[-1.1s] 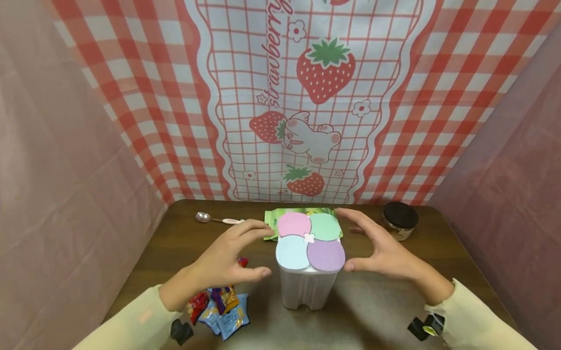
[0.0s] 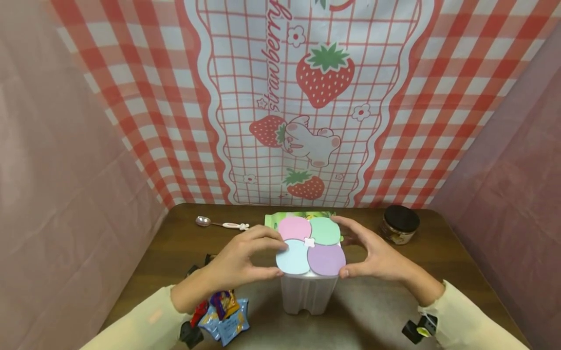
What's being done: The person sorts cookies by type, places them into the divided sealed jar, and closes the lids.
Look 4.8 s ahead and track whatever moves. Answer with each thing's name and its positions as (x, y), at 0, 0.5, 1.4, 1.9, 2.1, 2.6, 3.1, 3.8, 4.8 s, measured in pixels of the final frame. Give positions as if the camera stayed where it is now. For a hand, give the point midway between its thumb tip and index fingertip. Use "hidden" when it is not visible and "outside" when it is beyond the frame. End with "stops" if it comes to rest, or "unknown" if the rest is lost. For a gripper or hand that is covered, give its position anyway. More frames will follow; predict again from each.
light blue jar lid flap: (293, 257) (294, 254) (304, 245) (308, 241) stops
left hand: (284, 262) (287, 258) (291, 231) (295, 229) (295, 229) (295, 228) (295, 228) (289, 226) (219, 249)
right hand: (334, 242) (333, 243) (333, 243) (335, 242) (335, 236) (329, 239) (320, 249) stops

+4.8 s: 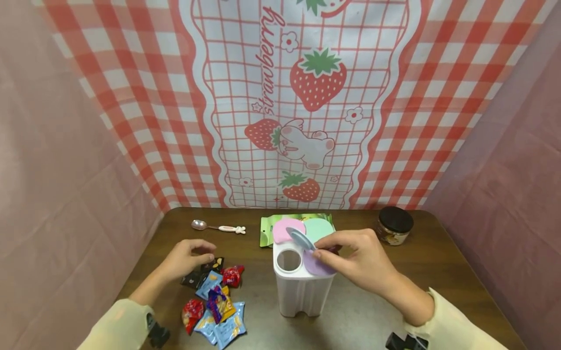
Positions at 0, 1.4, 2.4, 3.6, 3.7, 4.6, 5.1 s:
red wrapped candy: (232, 276) (234, 276) (235, 262) (272, 246) (276, 249) (296, 258) (296, 260)
left hand: (216, 252) (236, 274) (234, 258) (264, 240) (268, 242) (291, 252) (292, 259)

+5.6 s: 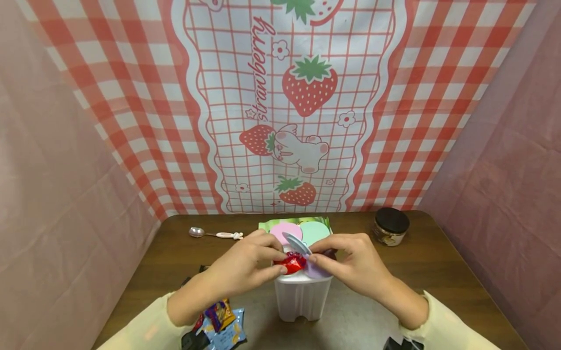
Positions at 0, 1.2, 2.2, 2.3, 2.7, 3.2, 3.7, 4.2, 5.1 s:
red wrapped candy: (292, 262) (288, 305) stops
purple wrapped candy: (214, 315) (214, 315) (214, 315) (214, 315) (214, 315) (214, 308) (215, 309) (215, 308) (225, 279)
left hand: (286, 266) (285, 268) (227, 278) (225, 281) (223, 293) (222, 302) (220, 308) (219, 304) (229, 270)

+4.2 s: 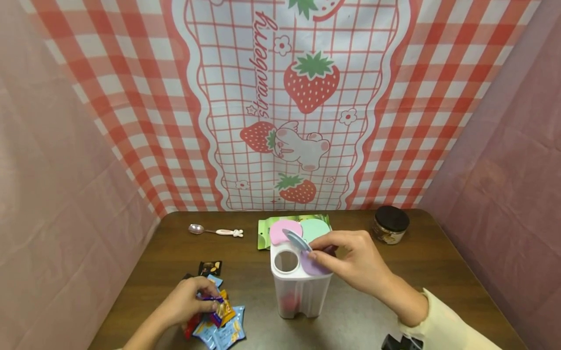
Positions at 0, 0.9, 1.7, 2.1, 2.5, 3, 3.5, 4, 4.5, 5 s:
purple wrapped candy: (216, 305) (225, 276) (270, 248) (281, 251) (284, 255) (288, 258) (289, 259) (288, 260) (292, 294) (292, 294)
left hand: (219, 301) (229, 267) (267, 243) (282, 243) (285, 254) (290, 259) (287, 256) (288, 259) (287, 260) (257, 252)

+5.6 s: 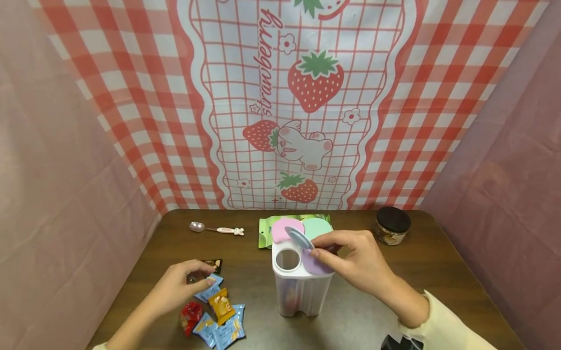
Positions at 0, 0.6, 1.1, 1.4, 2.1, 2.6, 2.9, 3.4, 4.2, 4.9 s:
red wrapped candy: (191, 315) (191, 315) (192, 317) (191, 316) (186, 311) (193, 290) (216, 268) (251, 248) (287, 251) (291, 256)
left hand: (215, 277) (198, 305) (194, 311) (193, 312) (188, 308) (195, 286) (215, 266) (248, 246) (289, 251) (292, 259)

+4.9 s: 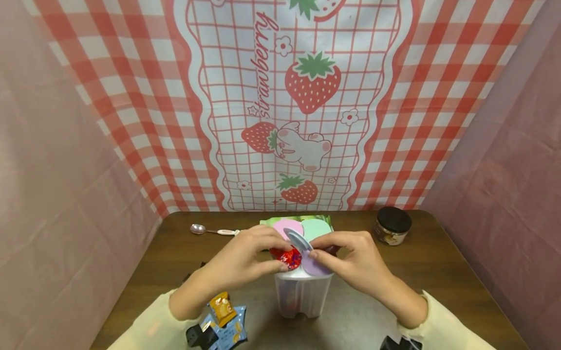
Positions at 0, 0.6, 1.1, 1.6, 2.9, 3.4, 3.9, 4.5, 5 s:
light blue jar lid flap: (299, 240) (298, 241) (297, 241) (298, 241) (298, 242) (298, 241) (298, 239) (292, 252) (286, 257)
red wrapped candy: (288, 258) (292, 261) (292, 259) (291, 260) (291, 262) (287, 269) (287, 269) (287, 269) hidden
left hand: (290, 260) (292, 262) (288, 259) (291, 257) (287, 263) (284, 246) (298, 234) (286, 251) (278, 267)
right hand: (308, 250) (308, 252) (308, 252) (308, 252) (308, 252) (308, 252) (308, 252) (322, 250) (328, 253)

